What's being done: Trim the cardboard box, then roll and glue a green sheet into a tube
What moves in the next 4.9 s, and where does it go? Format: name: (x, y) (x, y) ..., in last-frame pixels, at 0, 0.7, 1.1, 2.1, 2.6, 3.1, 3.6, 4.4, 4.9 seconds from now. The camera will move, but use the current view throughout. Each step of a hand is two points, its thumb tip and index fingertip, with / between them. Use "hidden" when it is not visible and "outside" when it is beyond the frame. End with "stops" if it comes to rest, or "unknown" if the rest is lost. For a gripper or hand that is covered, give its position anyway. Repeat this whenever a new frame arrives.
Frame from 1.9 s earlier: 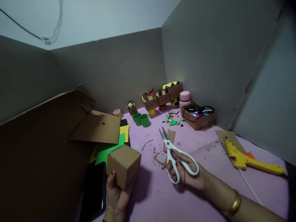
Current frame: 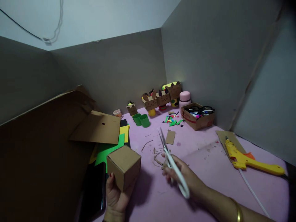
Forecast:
small cardboard cube box: (124, 167) (118, 169) (129, 161) (134, 160) (134, 160) (134, 160) (133, 161) (131, 165) (131, 165)
white-handled scissors: (172, 162) (168, 157) (170, 153) (164, 165) (166, 162) (174, 150) (170, 156) (164, 165) (165, 165)
left hand: (111, 174)/(116, 162) (104, 176)/(118, 160) (128, 165)/(112, 156) (146, 175)/(148, 172) (135, 174)/(139, 172) (140, 173)/(129, 161) (130, 165)/(121, 156) (119, 173)/(118, 161) (120, 173)/(120, 160)
right hand: (166, 171)/(160, 157) (178, 166)/(167, 149) (177, 161)/(170, 145) (173, 167)/(159, 157) (175, 164)/(161, 154) (174, 157)/(174, 140) (166, 164)/(166, 147) (167, 177)/(159, 159) (166, 175)/(159, 161)

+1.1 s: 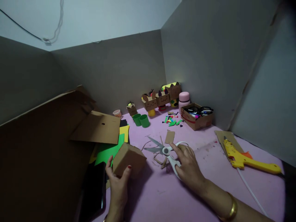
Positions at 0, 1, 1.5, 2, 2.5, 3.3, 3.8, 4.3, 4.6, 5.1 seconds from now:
small cardboard cube box: (129, 161) (135, 159) (135, 159) (135, 159) (134, 160) (131, 164) stops
white-handled scissors: (170, 153) (164, 164) (166, 161) (174, 150) (170, 155) (164, 165) stops
left hand: (128, 164)/(113, 156) (146, 174)/(148, 171) (135, 173)/(139, 171) (140, 172)/(129, 160) (130, 164)/(122, 155) (119, 172)/(119, 160) stops
right hand: (177, 161)/(170, 144) (173, 167)/(159, 157) (175, 164)/(161, 154) (174, 156)/(174, 140) (166, 164)/(166, 147) (167, 176)/(159, 158) (166, 174)/(159, 161) stops

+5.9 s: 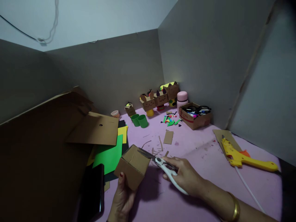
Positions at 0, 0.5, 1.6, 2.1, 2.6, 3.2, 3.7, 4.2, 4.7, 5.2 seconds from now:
small cardboard cube box: (133, 167) (132, 168) (130, 167) (133, 168) (133, 168) (133, 168) (132, 168) (134, 168) (128, 167) (125, 166)
white-handled scissors: (163, 165) (162, 166) (162, 166) (162, 166) (162, 166) (162, 166) (162, 166) (162, 166) (162, 166) (160, 171)
left hand: (126, 174)/(123, 161) (123, 176)/(121, 164) (120, 176)/(117, 162) (125, 176)/(119, 161) (122, 178)/(122, 162) (123, 177)/(121, 163) (122, 177)/(120, 163) (121, 177)/(122, 165) (114, 175)/(120, 160) (113, 175)/(120, 162)

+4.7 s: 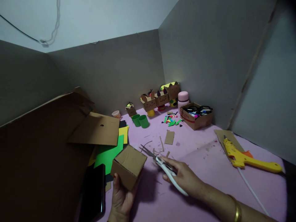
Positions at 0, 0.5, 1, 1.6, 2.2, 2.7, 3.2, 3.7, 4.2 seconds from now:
small cardboard cube box: (129, 167) (126, 166) (121, 164) (119, 171) (126, 168) (129, 168) stops
left hand: (115, 175)/(121, 160) (115, 175)/(121, 161) (110, 170)/(124, 157) (123, 173)/(130, 162) (116, 178)/(116, 165) (118, 178)/(118, 165) (121, 178)/(119, 165) (123, 176)/(120, 165) (125, 176)/(121, 166)
right hand: (164, 177)/(158, 158) (163, 183)/(157, 161) (165, 182)/(157, 163) stops

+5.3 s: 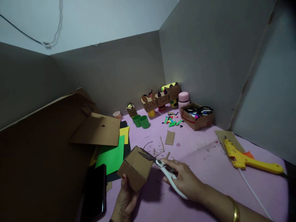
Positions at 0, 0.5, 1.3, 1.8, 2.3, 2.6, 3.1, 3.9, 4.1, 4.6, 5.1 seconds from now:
small cardboard cube box: (136, 168) (136, 168) (135, 166) (135, 168) (136, 169) (133, 167) (127, 173) (133, 166) (136, 166) (138, 166) (140, 167)
white-handled scissors: (164, 168) (163, 168) (163, 167) (163, 166) (163, 168) (164, 170) (171, 161) (162, 177) stops
left hand: (128, 175)/(126, 161) (127, 177)/(127, 161) (122, 172)/(128, 158) (126, 177)/(125, 164) (128, 177)/(126, 164) (125, 173)/(130, 164) (130, 174)/(136, 164) (127, 171)/(126, 161) (130, 170)/(131, 159) (131, 170)/(132, 160) (132, 172)/(134, 161)
right hand: (166, 180)/(159, 162) (166, 179)/(159, 162) (163, 179)/(159, 161) (164, 177)/(158, 160) (165, 180)/(158, 161) (162, 181)/(157, 163) (166, 162)/(162, 162) (165, 188)/(156, 166) stops

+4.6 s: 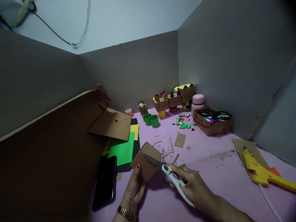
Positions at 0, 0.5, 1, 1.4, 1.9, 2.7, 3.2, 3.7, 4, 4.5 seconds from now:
small cardboard cube box: (147, 162) (148, 163) (148, 164) (149, 164) (149, 165) (148, 164) (137, 159) (144, 160) stops
white-handled scissors: (171, 174) (171, 174) (170, 174) (171, 174) (171, 172) (171, 174) (173, 171) (173, 172) (177, 163) (173, 167)
left hand: (140, 163)/(141, 155) (141, 165)/(144, 156) (141, 166)/(143, 157) (141, 166)/(143, 158) (142, 167)/(145, 156) (142, 164)/(142, 156) (129, 163)/(139, 157) (138, 166)/(139, 152) (141, 167)/(142, 153) (143, 170)/(144, 156)
right hand: (172, 183)/(165, 167) (172, 184)/(165, 166) (174, 182)/(166, 165) (174, 181)/(167, 165) (182, 180)/(168, 164) (170, 187)/(164, 171) (168, 182)/(164, 171) (168, 185)/(163, 166) (171, 172)/(169, 156) (173, 177)/(169, 158)

